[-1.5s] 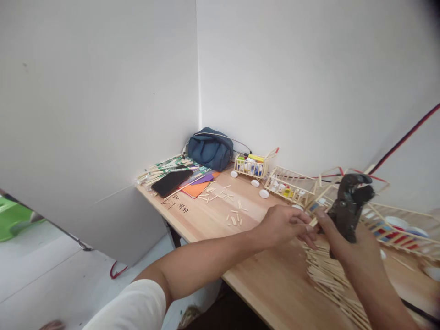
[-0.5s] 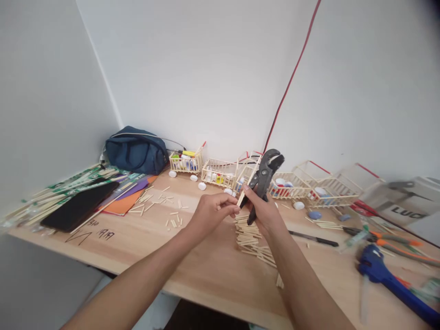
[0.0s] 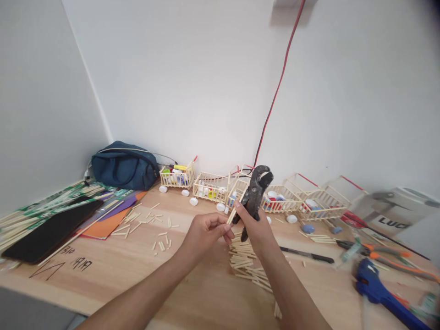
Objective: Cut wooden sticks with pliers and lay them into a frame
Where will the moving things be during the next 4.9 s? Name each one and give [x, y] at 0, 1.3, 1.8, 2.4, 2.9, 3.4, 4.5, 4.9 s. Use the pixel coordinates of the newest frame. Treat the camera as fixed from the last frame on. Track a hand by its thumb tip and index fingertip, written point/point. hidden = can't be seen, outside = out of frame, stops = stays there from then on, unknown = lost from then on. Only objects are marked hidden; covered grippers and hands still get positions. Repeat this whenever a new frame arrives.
black pliers: [254, 195] [257, 191] [255, 193] [247, 194] [241, 197] [209, 227] [198, 236] [194, 237]
long wooden stick: [240, 202] [243, 198] [241, 195] [234, 201] [225, 190] [204, 175] [210, 196] [209, 197]
short wooden guide stick: [231, 217] [234, 216] [233, 217] [226, 221] [215, 208] [177, 210] hidden hidden
left hand: [233, 225]/[232, 232] [235, 224]/[235, 233] [234, 227]/[233, 240] [229, 215]/[230, 224] [218, 215]/[214, 225] [172, 217]/[171, 233] [163, 239]/[171, 243] [161, 241]/[168, 244]
right hand: [236, 201]/[237, 213] [238, 202]/[240, 212] [235, 205]/[239, 211] [230, 206]/[235, 216] [227, 206]/[228, 212] [208, 232]/[211, 253] [193, 244]/[200, 260] [190, 246]/[203, 265]

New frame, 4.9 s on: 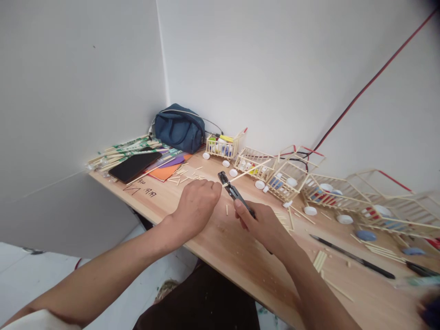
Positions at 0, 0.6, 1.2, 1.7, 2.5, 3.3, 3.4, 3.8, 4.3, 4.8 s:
black pliers: [237, 197] [225, 200] [220, 200] [240, 189] [379, 185] [393, 190] [422, 199] [381, 189] [279, 183] [294, 184]
long wooden stick: [247, 171] [235, 182] [230, 180] [226, 175] [226, 175] [229, 174] [229, 174] [244, 168] [260, 193] [269, 190]
left hand: [208, 191]/[212, 197] [204, 202]/[207, 205] [200, 204]/[204, 202] [199, 190]/[200, 197] [276, 212]/[269, 218] unknown
right hand: [235, 202]/[240, 221] [227, 205]/[236, 228] [221, 205]/[231, 224] [242, 192]/[242, 209] [394, 191]/[330, 186] [410, 195]/[339, 184] outside/[359, 187] [360, 185]/[327, 184] [265, 192]/[265, 197] [273, 188]/[273, 201]

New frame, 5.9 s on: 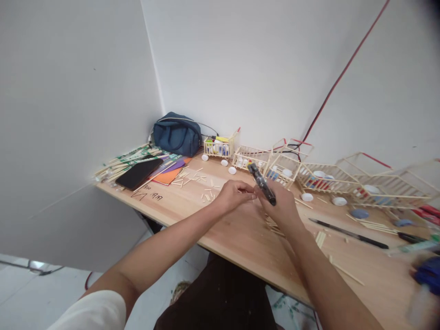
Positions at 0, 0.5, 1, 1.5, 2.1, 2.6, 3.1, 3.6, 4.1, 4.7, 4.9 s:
black pliers: [262, 183] [248, 192] [247, 191] [276, 175] [278, 175] [274, 175] [259, 187] [258, 185] [253, 184] [237, 191] [236, 191]
long wooden stick: hidden hidden hidden [263, 190] [266, 187] [259, 178] [250, 158] [260, 162] [258, 165] [244, 176] [242, 177]
short wooden guide stick: hidden hidden hidden [258, 196] [260, 193] [253, 186] [236, 171] hidden hidden hidden hidden
left hand: [259, 197]/[258, 195] [249, 202]/[246, 197] [248, 199]/[247, 196] [260, 207]/[262, 201] [267, 201]/[264, 200] [256, 191]/[252, 198] [233, 176]/[233, 182] [235, 178]/[231, 183] [227, 181]/[230, 186] [218, 191]/[220, 196] [218, 192]/[220, 195]
right hand: [259, 192]/[259, 192] [252, 199]/[249, 198] [254, 198]/[249, 196] [261, 187]/[267, 196] [263, 185]/[268, 195] [260, 185]/[263, 194] [257, 189]/[255, 204] [259, 189]/[251, 200] [256, 190]/[254, 206] [241, 196]/[249, 218] [239, 197]/[248, 219]

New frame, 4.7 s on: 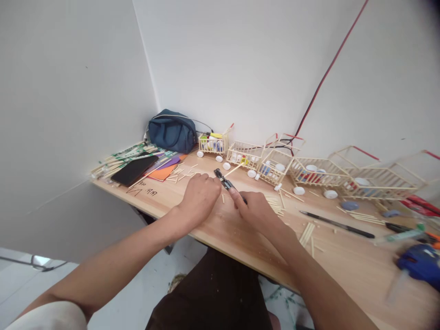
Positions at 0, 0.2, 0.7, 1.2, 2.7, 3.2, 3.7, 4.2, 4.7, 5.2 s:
black pliers: [228, 185] [227, 185] [226, 181] [225, 179] [272, 166] [268, 165] [259, 168] [263, 167] [265, 165] [260, 168]
long wooden stick: [233, 171] [232, 171] [233, 167] [231, 166] hidden [216, 162] [249, 183] stops
left hand: [209, 185]/[212, 190] [209, 186]/[211, 190] [208, 184]/[210, 187] [207, 182]/[209, 185] [207, 163]/[206, 165] [213, 166]/[213, 168] [254, 188]/[250, 190] [251, 189]/[251, 193] stops
right hand: [231, 190]/[239, 210] [229, 190]/[238, 212] [229, 189]/[235, 209] [228, 187]/[234, 205] [284, 162]/[258, 178] [264, 165]/[253, 178] [248, 178]/[254, 186] [250, 176]/[253, 186] [250, 174]/[253, 185] [247, 177]/[253, 188]

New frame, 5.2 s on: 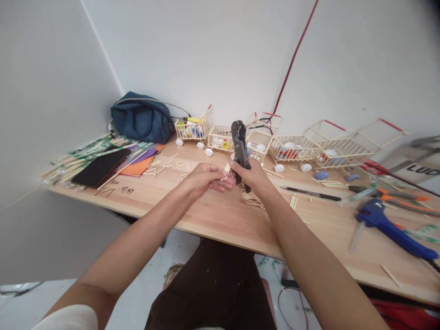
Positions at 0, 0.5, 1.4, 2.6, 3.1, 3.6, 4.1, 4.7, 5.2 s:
black pliers: [241, 150] [251, 144] [253, 144] [307, 128] [254, 142] [245, 146] [229, 157] [223, 161] [220, 161]
long wooden stick: [229, 168] [236, 158] [238, 153] hidden [240, 155] [233, 161] [203, 136] [211, 148] [211, 151]
short wooden guide stick: [225, 172] [232, 167] [233, 165] hidden [235, 166] [229, 166] [196, 146] [203, 154] [204, 157]
left hand: [233, 174]/[231, 177] [235, 174]/[236, 173] [235, 171]/[234, 174] [249, 177]/[246, 183] [235, 165]/[237, 174] [236, 170]/[230, 177] [197, 149]/[197, 159] [199, 160]/[198, 168] [198, 163]/[195, 171]
right hand: [228, 162]/[235, 172] [235, 156]/[238, 163] [235, 155]/[238, 163] [277, 133]/[277, 144] [237, 153]/[241, 165] [232, 158]/[237, 169] [225, 164]/[230, 179] [221, 167]/[221, 179] [219, 167]/[222, 182]

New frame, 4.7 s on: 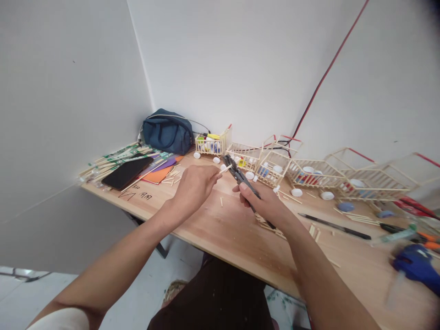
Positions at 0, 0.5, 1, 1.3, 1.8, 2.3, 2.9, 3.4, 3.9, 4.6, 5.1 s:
black pliers: [241, 180] [238, 179] [231, 182] [220, 190] [214, 190] [214, 189] [213, 190] [209, 192] [236, 178] [266, 161] [377, 153]
long wooden stick: [230, 166] [230, 168] [223, 175] [213, 183] [208, 183] [207, 181] [206, 181] [200, 172] hidden hidden hidden
short wooden guide stick: [223, 171] [223, 173] [217, 178] hidden hidden hidden hidden hidden [216, 194] [232, 191] hidden
short cut wooden piece: hidden hidden hidden hidden hidden hidden hidden [193, 190] [218, 194] [234, 191] hidden
left hand: [219, 176]/[216, 184] [217, 179]/[212, 185] [204, 185]/[207, 189] [198, 193]/[198, 198] [194, 195]/[193, 199] [193, 194]/[199, 191] [193, 196]/[199, 191] [190, 197]/[195, 195] [221, 201]/[220, 205] [235, 197]/[230, 204] [270, 202]/[264, 202]
right hand: [240, 185]/[237, 197] [237, 186]/[238, 199] [231, 190]/[240, 208] [220, 196]/[230, 215] [215, 197]/[225, 211] [215, 197]/[225, 208] [213, 200]/[224, 206] [208, 201]/[222, 205] [225, 189]/[224, 194] [250, 172]/[247, 176] [353, 148]/[336, 154]

